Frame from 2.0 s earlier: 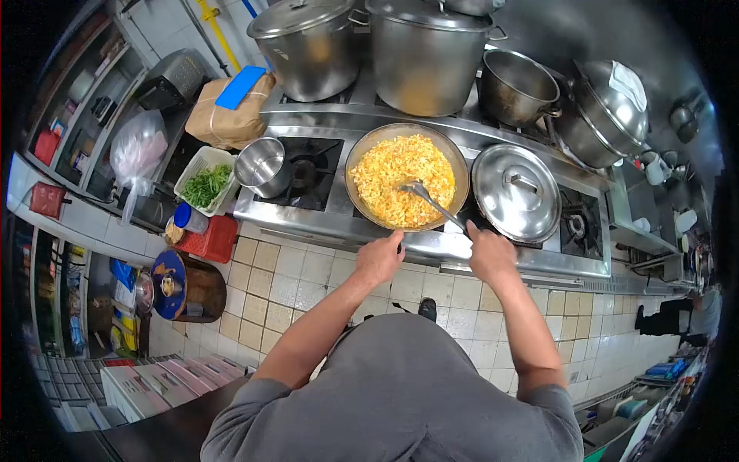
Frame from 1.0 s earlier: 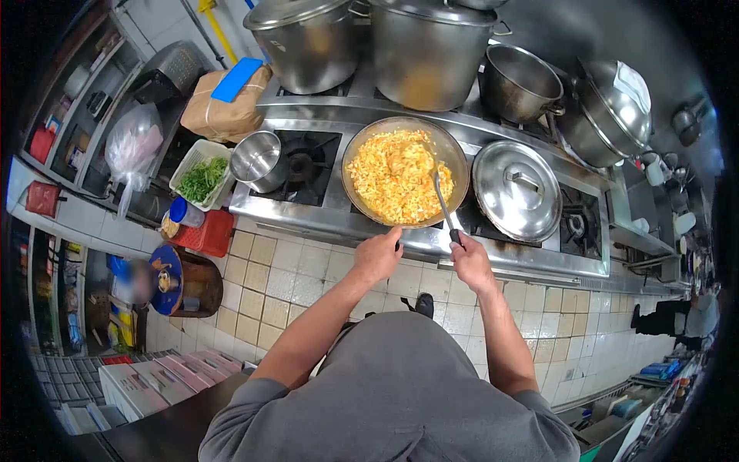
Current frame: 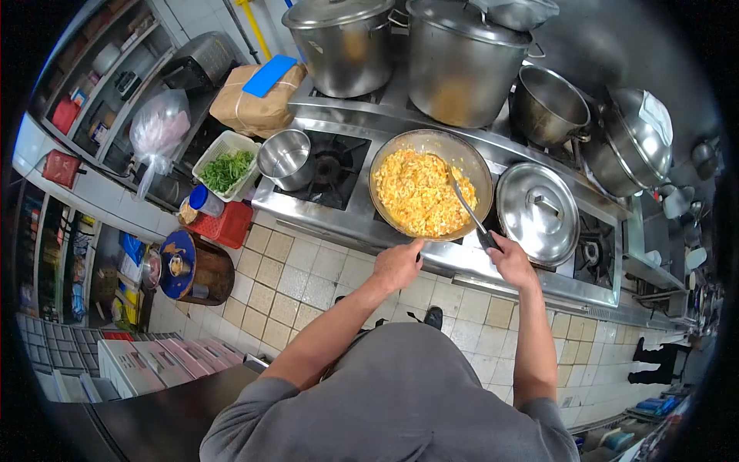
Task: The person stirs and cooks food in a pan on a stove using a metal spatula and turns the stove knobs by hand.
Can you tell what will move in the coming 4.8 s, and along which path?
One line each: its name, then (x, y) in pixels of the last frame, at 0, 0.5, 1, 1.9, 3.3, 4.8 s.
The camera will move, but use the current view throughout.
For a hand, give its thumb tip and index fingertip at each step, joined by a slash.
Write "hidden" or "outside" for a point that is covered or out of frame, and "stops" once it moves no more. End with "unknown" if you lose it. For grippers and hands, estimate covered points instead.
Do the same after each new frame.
long metal spoon with black handle: (466, 207) (499, 225) (483, 220) (479, 240) (426, 220) (478, 209)
right hand: (488, 251)/(489, 235) (540, 279)/(541, 249) (510, 261)/(506, 238) (513, 282)/(512, 264) (468, 259)/(458, 239) (509, 264)/(510, 247)

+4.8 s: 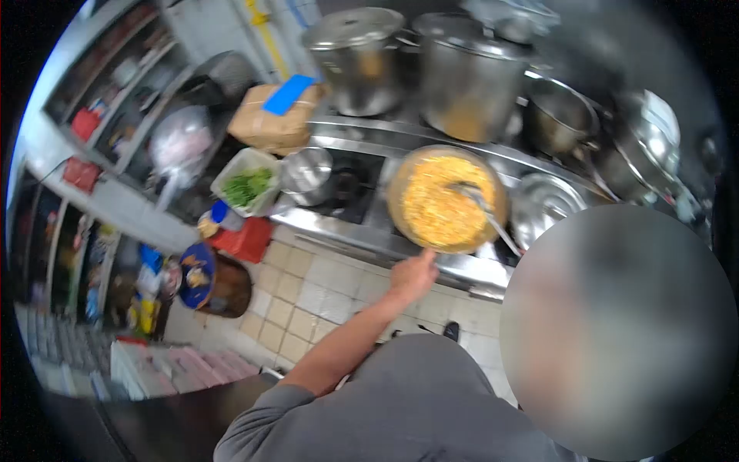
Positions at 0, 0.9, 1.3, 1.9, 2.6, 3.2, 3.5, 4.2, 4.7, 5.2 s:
long metal spoon with black handle: (491, 218) (489, 199) (499, 208) (507, 210) (496, 217) (485, 228) (493, 260) (486, 241) (476, 238) (492, 242)
right hand: (522, 271)/(523, 255) (507, 216)/(509, 214) (522, 240)/(522, 235) (518, 234)/(522, 230) (514, 253)/(513, 260) (511, 282)/(513, 264) (511, 308)/(507, 283) (494, 275)/(494, 264) (485, 276)/(482, 266) (503, 283)/(502, 270)

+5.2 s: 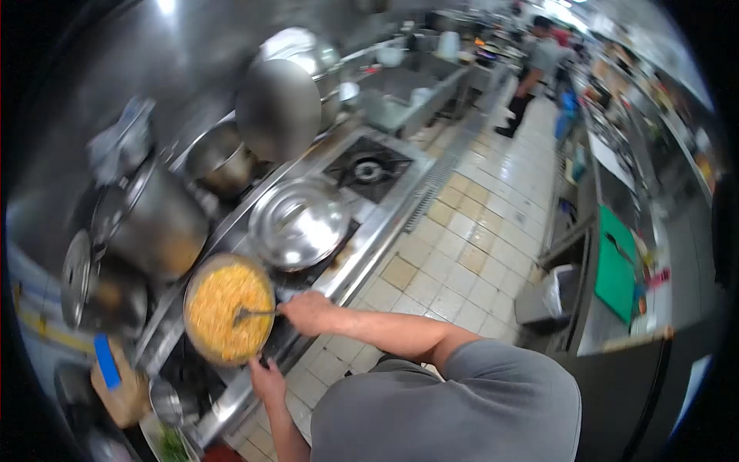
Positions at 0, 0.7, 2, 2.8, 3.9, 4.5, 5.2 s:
long metal spoon with black handle: (262, 313) (255, 321) (231, 282) (235, 335) (220, 301) (226, 307) (230, 334)
right hand: (302, 319)/(293, 313) (297, 331)/(291, 325) (259, 291)/(259, 286) (275, 324)/(258, 317) (252, 307)/(244, 293) (268, 308)/(257, 297) (269, 327)/(255, 319)

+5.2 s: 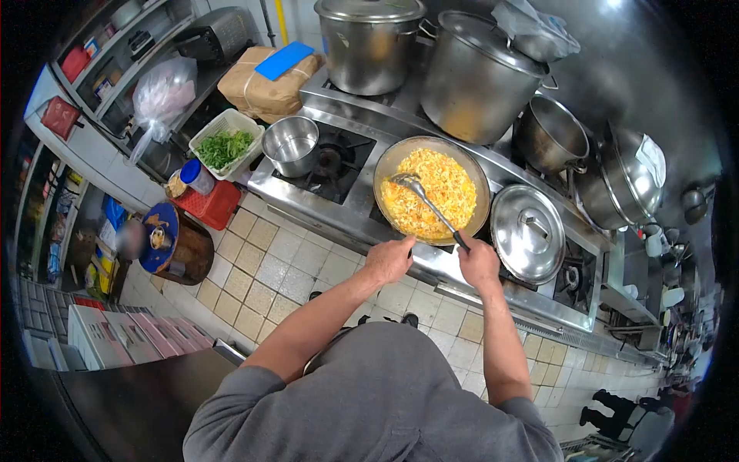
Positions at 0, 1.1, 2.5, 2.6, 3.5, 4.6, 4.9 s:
long metal spoon with black handle: (434, 209) (460, 227) (459, 255) (461, 245) (464, 227) (444, 229) (445, 231)
right hand: (461, 251)/(460, 233) (469, 274)/(473, 257) (464, 306)/(471, 293) (467, 300)/(472, 288) (454, 282)/(459, 285) (445, 288)/(452, 286) (442, 289)/(449, 287)

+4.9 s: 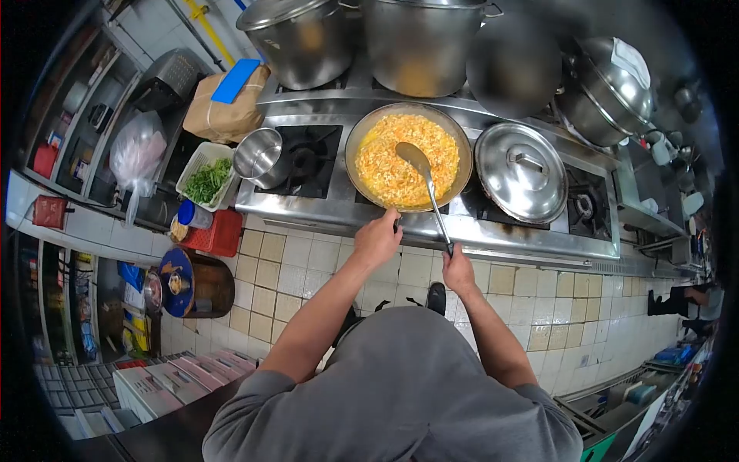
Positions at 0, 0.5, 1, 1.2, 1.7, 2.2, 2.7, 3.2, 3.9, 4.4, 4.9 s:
long metal spoon with black handle: (431, 194) (432, 197) (432, 197) (431, 196) (431, 197) (432, 199) (433, 199) (414, 174) (436, 192) (457, 182) (445, 175)
right hand: (444, 254)/(452, 250) (447, 256)/(454, 254) (447, 257)/(455, 253) (447, 256)/(455, 254) (448, 258)/(456, 254) (449, 260)/(457, 253) (449, 260)/(457, 251) (447, 216)/(451, 200) (475, 235)/(474, 217) (486, 229)/(489, 211) (453, 196)/(450, 203)

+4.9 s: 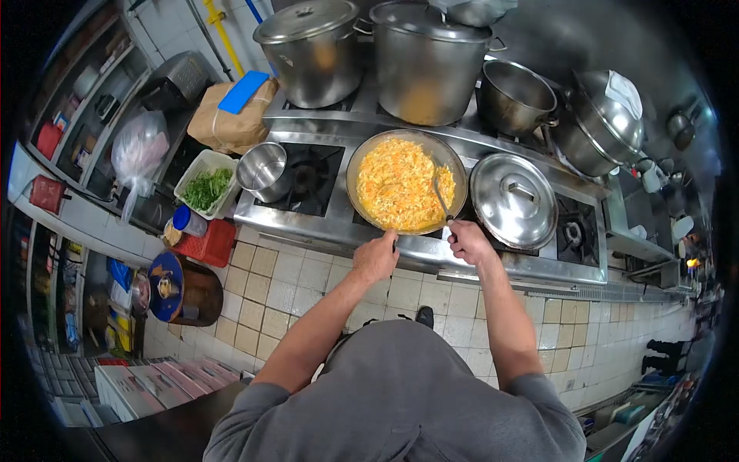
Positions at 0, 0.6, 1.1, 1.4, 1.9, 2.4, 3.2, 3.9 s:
long metal spoon with black handle: (442, 201) (456, 189) (444, 206) (442, 185) (440, 224) (432, 198) (423, 196) (431, 213)
right hand: (449, 221)/(445, 227) (467, 228)/(470, 226) (461, 234)/(454, 238) (456, 239)/(453, 241) (449, 243)/(448, 246) (445, 247)/(445, 235) (452, 236)/(441, 217) (455, 251)/(451, 236)

